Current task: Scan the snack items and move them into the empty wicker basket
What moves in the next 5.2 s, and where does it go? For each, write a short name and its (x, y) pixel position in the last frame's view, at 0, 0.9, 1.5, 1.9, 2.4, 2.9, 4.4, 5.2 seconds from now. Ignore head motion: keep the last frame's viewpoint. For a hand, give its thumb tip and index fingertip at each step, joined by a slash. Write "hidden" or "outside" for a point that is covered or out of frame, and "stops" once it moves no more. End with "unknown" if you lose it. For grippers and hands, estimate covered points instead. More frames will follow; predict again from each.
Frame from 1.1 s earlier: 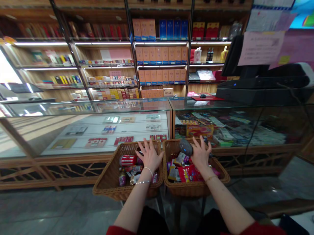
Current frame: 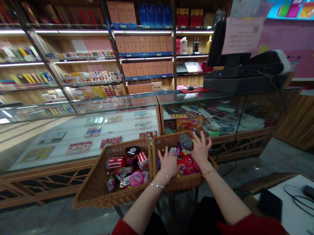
grey barcode scanner: (186, 142) (187, 142) (187, 142) (190, 140) (186, 142) (178, 142) (178, 144) (178, 145)
long red snack packet: (186, 164) (177, 159) (177, 158) (179, 152) (164, 138) stops
left hand: (184, 164)/(179, 161) (175, 163)/(173, 160) (177, 172)/(172, 160) (175, 165)/(171, 150) (157, 145)/(158, 133) stops
right hand: (193, 146)/(190, 140) (193, 146)/(190, 141) (193, 146)/(190, 141) (194, 143)/(194, 138) (193, 145)/(189, 140) (186, 146)/(182, 140) (185, 148)/(181, 145) (185, 149)/(181, 145)

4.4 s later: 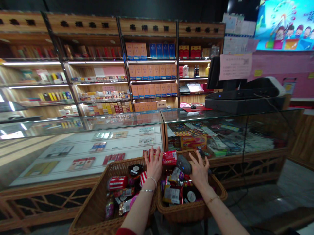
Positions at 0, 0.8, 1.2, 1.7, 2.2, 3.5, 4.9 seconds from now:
grey barcode scanner: (184, 164) (184, 164) (184, 164) (184, 163) (183, 160) (165, 165) (185, 162)
long red snack packet: (169, 159) (169, 159) (169, 159) (168, 157) (167, 155) (142, 167) (130, 201)
left hand: (160, 163)/(163, 152) (160, 163)/(163, 152) (160, 162)/(163, 152) (161, 163)/(162, 151) (160, 164)/(161, 150) (136, 179)/(135, 163) (167, 185)/(162, 165)
right hand: (191, 169)/(187, 164) (191, 169)/(187, 165) (191, 168)/(187, 163) (192, 168)/(187, 162) (191, 165)/(186, 159) (174, 166)/(169, 161) (193, 167)/(188, 161)

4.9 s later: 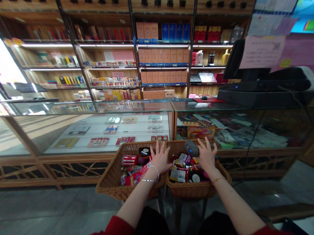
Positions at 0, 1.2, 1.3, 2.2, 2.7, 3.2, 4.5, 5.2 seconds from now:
red and yellow snack packet with white label: (179, 175) (181, 175) (181, 175) (178, 147) (176, 146) stops
left hand: (174, 165)/(170, 148) (176, 172)/(176, 172) (176, 173)/(175, 172) (173, 153)/(176, 142) (171, 153)/(173, 141) stops

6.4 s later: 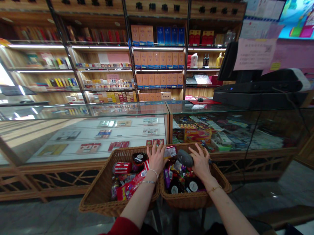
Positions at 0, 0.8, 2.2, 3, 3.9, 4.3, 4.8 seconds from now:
grey barcode scanner: (184, 158) (185, 156) (177, 156) (180, 156) (192, 152) stops
red and yellow snack packet with white label: (170, 151) (168, 152) (145, 152) (144, 176) stops
left hand: (167, 159)/(167, 146) (166, 158)/(164, 146) (148, 157)/(140, 150) (147, 157)/(134, 147) (172, 155)/(168, 142) (170, 163)/(174, 158) (169, 170)/(170, 172)
right hand: (193, 161)/(187, 157) (194, 160)/(188, 155) (186, 158)/(180, 154) (189, 159)/(183, 154) (200, 156)/(196, 151) stops

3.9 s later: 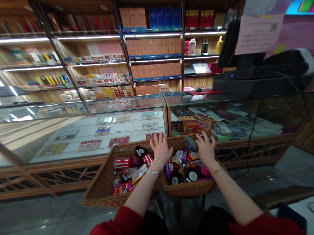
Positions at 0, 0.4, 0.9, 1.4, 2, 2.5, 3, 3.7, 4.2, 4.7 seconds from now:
grey barcode scanner: (191, 144) (190, 146) (191, 146) (191, 145) (192, 145) (191, 144) (188, 146) (187, 148) stops
purple wrapped snack bar: (168, 170) (168, 170) (168, 170) (169, 170) (171, 160) (175, 139) (174, 139) (173, 141) stops
left hand: (171, 148)/(166, 136) (170, 156)/(173, 150) (169, 163)/(170, 164) (171, 161)/(171, 163) (166, 158)/(169, 156) (171, 143)/(171, 138) (170, 145)/(169, 140) (171, 147)/(168, 141) stops
right hand: (199, 148)/(194, 143) (200, 150)/(194, 145) (200, 149)/(195, 145) (200, 148)/(195, 145) (201, 148)/(196, 144) (200, 148)/(194, 143) (197, 148)/(192, 144) (195, 150)/(189, 147) (194, 151)/(189, 148) (192, 151)/(189, 149)

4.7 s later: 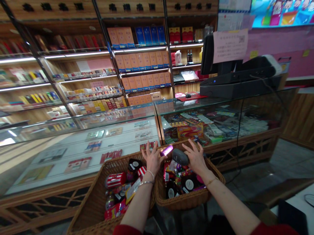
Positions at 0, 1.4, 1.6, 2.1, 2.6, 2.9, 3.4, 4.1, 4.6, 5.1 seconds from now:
grey barcode scanner: (180, 157) (179, 158) (179, 158) (180, 157) (180, 157) (180, 156) (181, 156) (179, 155) (173, 157) (169, 160)
purple wrapped snack bar: (167, 151) (167, 151) (166, 151) (166, 151) (166, 151) (166, 151) (166, 151) (163, 149) (151, 152) hidden
left hand: (164, 156)/(162, 153) (165, 156)/(163, 152) (165, 156)/(162, 151) (165, 156)/(162, 151) (165, 156)/(162, 151) (165, 156)/(162, 151) (165, 157)/(162, 151) (163, 154)/(161, 149) (150, 157)/(149, 151) (133, 166)/(127, 158)
right hand: (186, 159)/(183, 156) (186, 159)/(181, 157) (186, 159)/(182, 157) (185, 158)/(181, 154) (187, 157)/(181, 154) (188, 157)/(182, 153) (188, 157)/(182, 153) (188, 157)/(181, 153) (181, 158)/(175, 154) (177, 160)/(171, 157)

